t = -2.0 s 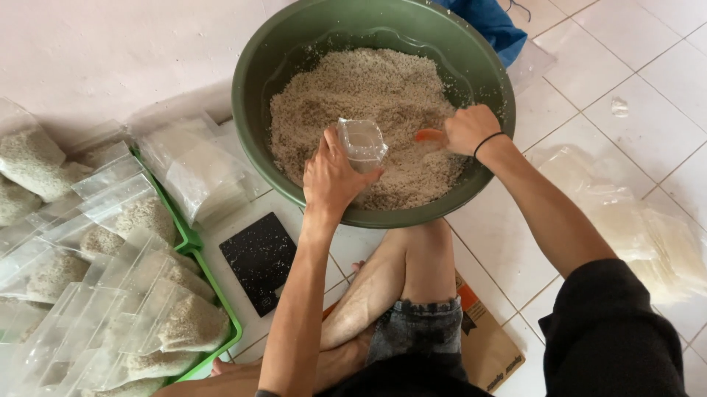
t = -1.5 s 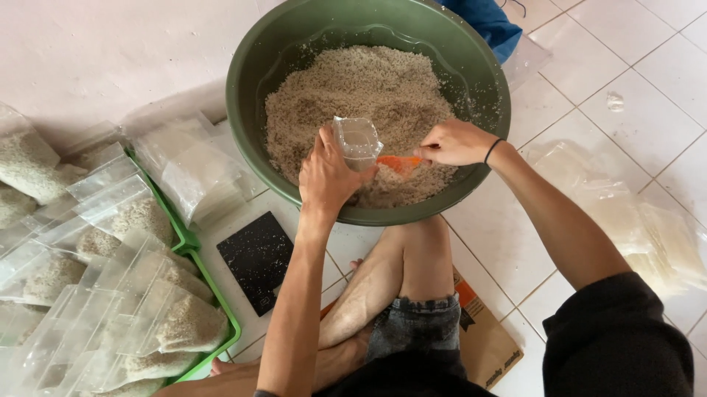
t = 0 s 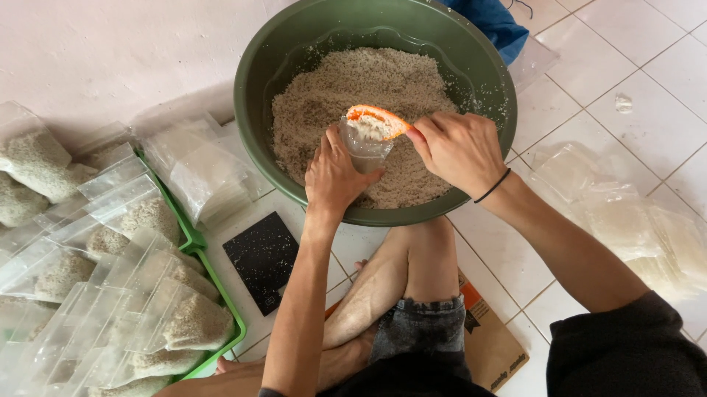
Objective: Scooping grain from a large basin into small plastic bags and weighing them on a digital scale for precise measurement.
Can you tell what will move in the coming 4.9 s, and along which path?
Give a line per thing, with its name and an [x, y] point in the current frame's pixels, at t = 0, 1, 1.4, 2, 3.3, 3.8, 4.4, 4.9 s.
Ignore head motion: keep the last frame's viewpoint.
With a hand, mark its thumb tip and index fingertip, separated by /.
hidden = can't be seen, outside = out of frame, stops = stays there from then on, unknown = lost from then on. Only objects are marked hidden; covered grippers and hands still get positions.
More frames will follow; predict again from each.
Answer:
orange plastic spoon: [395, 124] [441, 123] [417, 145] [425, 126] [395, 125] [398, 119] [440, 128] [428, 150]
right hand: [415, 129]/[426, 134] [454, 118]/[462, 122] [429, 138]/[455, 147] [443, 121]/[441, 133] [416, 132]/[417, 130] [423, 127]/[423, 127] [453, 133]/[464, 130] [443, 140]/[446, 155]

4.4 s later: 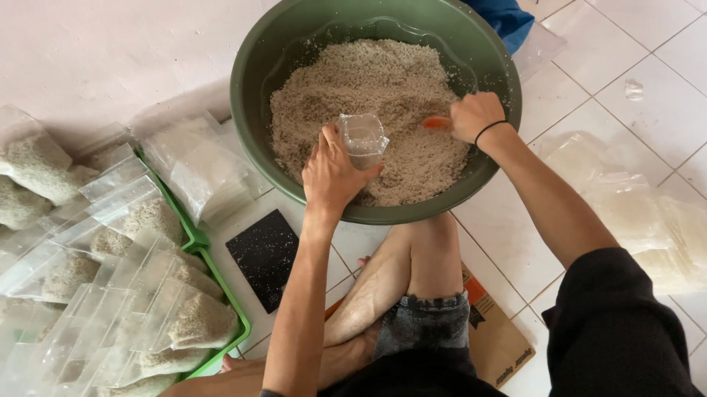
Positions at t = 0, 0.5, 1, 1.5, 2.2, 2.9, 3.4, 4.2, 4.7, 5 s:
orange plastic spoon: [442, 122] [429, 146] [426, 106] [399, 121] [388, 126] [406, 108] [421, 144] [458, 136] stops
left hand: [381, 167]/[336, 132] [379, 168]/[334, 133] [379, 168]/[335, 131] [380, 168]/[335, 127] [383, 171]/[337, 130] [383, 171]/[338, 132] [394, 167]/[342, 131] [320, 121]/[323, 120] [324, 139]/[321, 142] [324, 137]/[326, 135]
right hand: [455, 127]/[466, 124] [444, 135]/[448, 150] [453, 109]/[449, 116] [423, 122]/[423, 126] [417, 129]/[418, 126] [438, 109]/[439, 113] [422, 138]/[425, 135] [392, 124]/[400, 126] [384, 126]/[389, 126] [388, 134]/[391, 134]

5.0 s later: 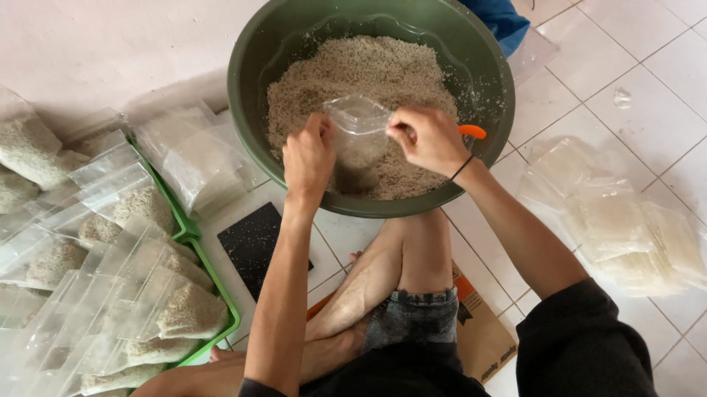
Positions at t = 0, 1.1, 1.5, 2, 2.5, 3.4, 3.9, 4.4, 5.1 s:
orange plastic spoon: [465, 130] [465, 130] [465, 130] [465, 130] [438, 142] [414, 131] [423, 108] [395, 108] [382, 117]
left hand: [325, 132]/[327, 130] [360, 143]/[337, 110] [354, 134]/[338, 113] [380, 158]/[331, 113] [367, 158]/[336, 114] [376, 173]/[343, 131] [373, 162]/[333, 124] [373, 166]/[335, 123] [373, 160]/[331, 123]
right hand: [389, 131]/[393, 130] [385, 138]/[385, 141] [384, 141]/[384, 143] [385, 145]/[373, 148] [452, 128]/[459, 123] [434, 130]/[432, 127] [448, 109]/[441, 115] [430, 112]/[417, 107] [418, 126]/[405, 117]

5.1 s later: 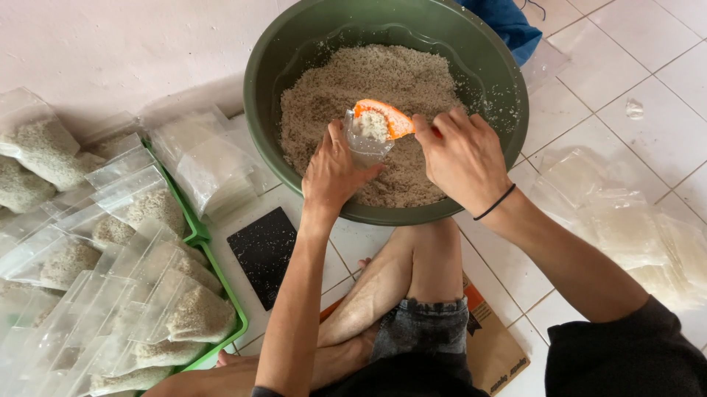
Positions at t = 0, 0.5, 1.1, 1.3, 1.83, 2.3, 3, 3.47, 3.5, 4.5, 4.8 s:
orange plastic spoon: [401, 124] [410, 110] [429, 136] [428, 141] [438, 113] [414, 116] [403, 123] [435, 108] [434, 120] [414, 150] [414, 150]
left hand: [382, 165]/[341, 128] [381, 169]/[341, 130] [378, 174]/[340, 130] [376, 175]/[340, 131] [367, 182]/[345, 130] [363, 180]/[343, 126] [361, 180]/[344, 125] [367, 181]/[347, 129] [369, 181]/[348, 130] [347, 154]/[345, 149] [344, 135]/[345, 131]
right hand: [428, 133]/[416, 124] [440, 117]/[426, 111] [442, 136]/[455, 139] [442, 134]/[456, 147] [466, 117]/[459, 126] [442, 123]/[430, 120] [427, 133]/[417, 126] [456, 124]/[452, 123] [457, 130]/[452, 130] [398, 143]/[409, 139] [401, 130]/[410, 128]

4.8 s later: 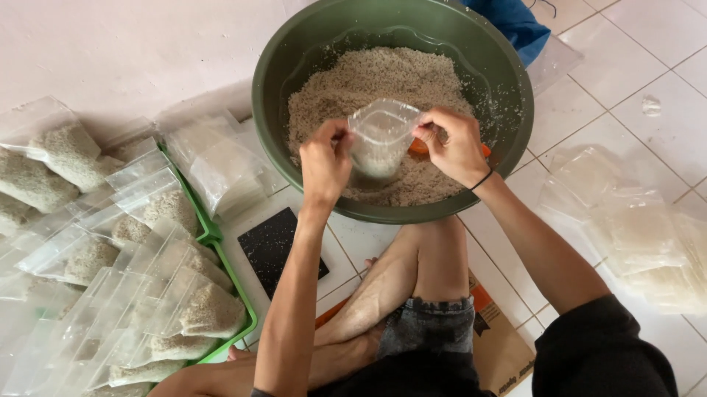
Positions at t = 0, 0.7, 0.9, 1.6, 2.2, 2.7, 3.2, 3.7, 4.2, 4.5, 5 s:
orange plastic spoon: [422, 148] [435, 145] [436, 147] [451, 137] [428, 126] [435, 123] [442, 94] [418, 108] [454, 119] [439, 138] [446, 111]
left hand: [351, 135]/[352, 132] [353, 178]/[343, 130] [362, 178]/[342, 131] [348, 174]/[347, 138] [358, 176]/[352, 125] [360, 173]/[354, 117] [364, 176]/[349, 116] [364, 175]/[349, 121] stops
right hand: [407, 130]/[416, 128] [452, 138]/[457, 139] [452, 136]/[451, 140] [457, 118]/[465, 123] [439, 121]/[446, 133] [454, 127]/[443, 124] [468, 102]/[448, 86] [449, 118]/[426, 107] [470, 114]/[468, 127] [455, 131]/[456, 138] [465, 114]/[453, 107]

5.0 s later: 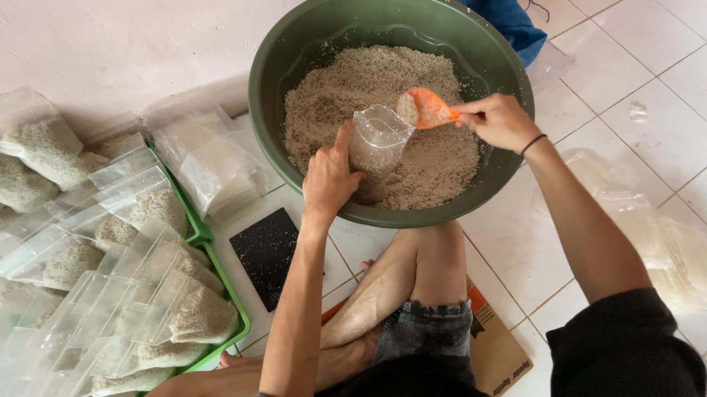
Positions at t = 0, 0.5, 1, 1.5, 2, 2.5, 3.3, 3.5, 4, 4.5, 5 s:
orange plastic spoon: [444, 114] [428, 107] [441, 92] [432, 135] stops
clear zip bag of grain: [380, 142] [378, 147] [379, 143] [368, 146] [373, 151] [305, 100] [244, 233] [247, 230] [261, 229] [272, 227] [272, 227]
left hand: [363, 180]/[349, 125] [362, 179]/[349, 126] [360, 179]/[349, 126] [345, 142]/[345, 141] [342, 145]/[337, 152] [244, 102]/[248, 103] [218, 240]/[219, 244] [223, 239]/[225, 242] [229, 264]/[222, 233] [251, 270]/[233, 246] [253, 272]/[234, 246]
right hand: [464, 117]/[452, 110] [459, 116]/[437, 103] [469, 105]/[449, 91] [390, 151]/[394, 144] [396, 139]/[406, 133] [346, 73]/[355, 70] [260, 211]/[256, 211] [267, 212]/[263, 210] [289, 217]/[281, 210] [300, 222]/[298, 220] [300, 224]/[298, 222]

